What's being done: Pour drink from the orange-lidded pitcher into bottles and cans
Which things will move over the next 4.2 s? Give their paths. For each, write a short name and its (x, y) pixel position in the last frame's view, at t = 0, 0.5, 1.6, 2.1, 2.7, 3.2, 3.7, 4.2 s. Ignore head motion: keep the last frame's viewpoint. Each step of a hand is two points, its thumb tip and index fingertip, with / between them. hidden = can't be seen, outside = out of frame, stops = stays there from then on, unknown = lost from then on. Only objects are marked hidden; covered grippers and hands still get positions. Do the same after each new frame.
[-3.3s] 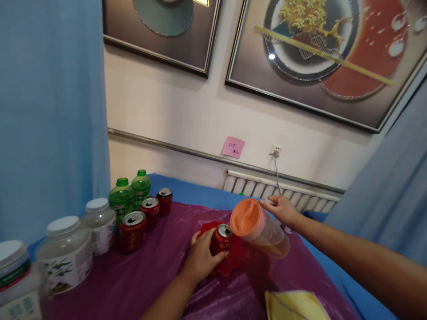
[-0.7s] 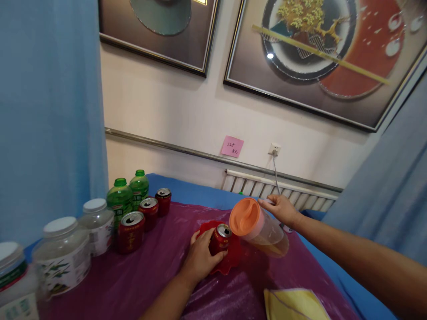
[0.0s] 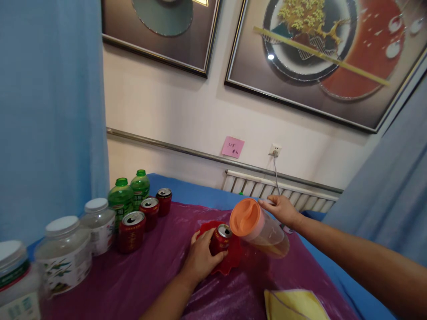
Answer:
orange-lidded pitcher: (260, 228) (260, 228) (260, 228) (260, 230) (258, 230) (254, 232) (260, 234) (267, 237)
right hand: (259, 202)/(275, 208) (258, 202)/(274, 208) (258, 202)/(274, 209) (259, 202)/(275, 209) (257, 203)/(273, 211) (268, 204)/(276, 218) unknown

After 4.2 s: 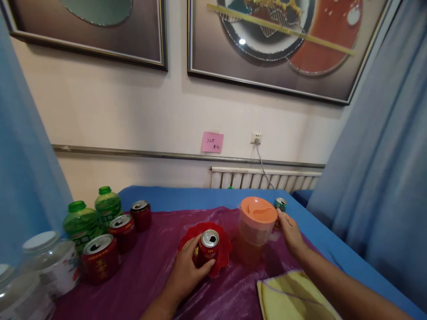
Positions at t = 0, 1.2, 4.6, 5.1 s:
red drink can: (208, 248) (269, 269) (288, 219) (288, 219)
red drink can: (101, 258) (101, 258) (106, 255) (152, 258)
left hand: (210, 260)/(207, 235) (207, 260)/(205, 233) (117, 248)/(92, 242) (164, 255)/(145, 239)
right hand: (278, 210)/(277, 222) (267, 286)/(265, 252) unknown

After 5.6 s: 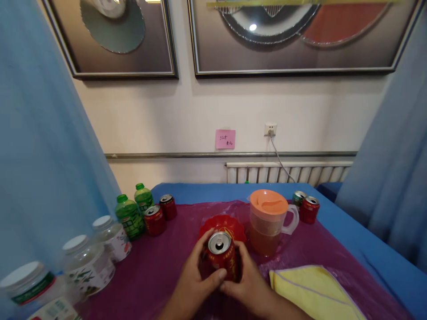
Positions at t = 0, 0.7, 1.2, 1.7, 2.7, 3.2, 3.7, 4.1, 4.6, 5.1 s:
orange-lidded pitcher: (267, 223) (267, 223) (264, 220) (260, 211) (250, 213) stops
red drink can: (222, 255) (215, 221) (217, 227) (217, 228) (220, 231) stops
left hand: (225, 269)/(214, 232) (219, 228)/(210, 212) (219, 235)/(213, 219) (218, 237)/(213, 219) (221, 243)/(216, 222) stops
right hand: (219, 284)/(225, 246) (298, 229)/(299, 223) (285, 200)/(290, 213) (270, 181)/(280, 194) (248, 184)/(267, 188) (245, 187)/(263, 191) stops

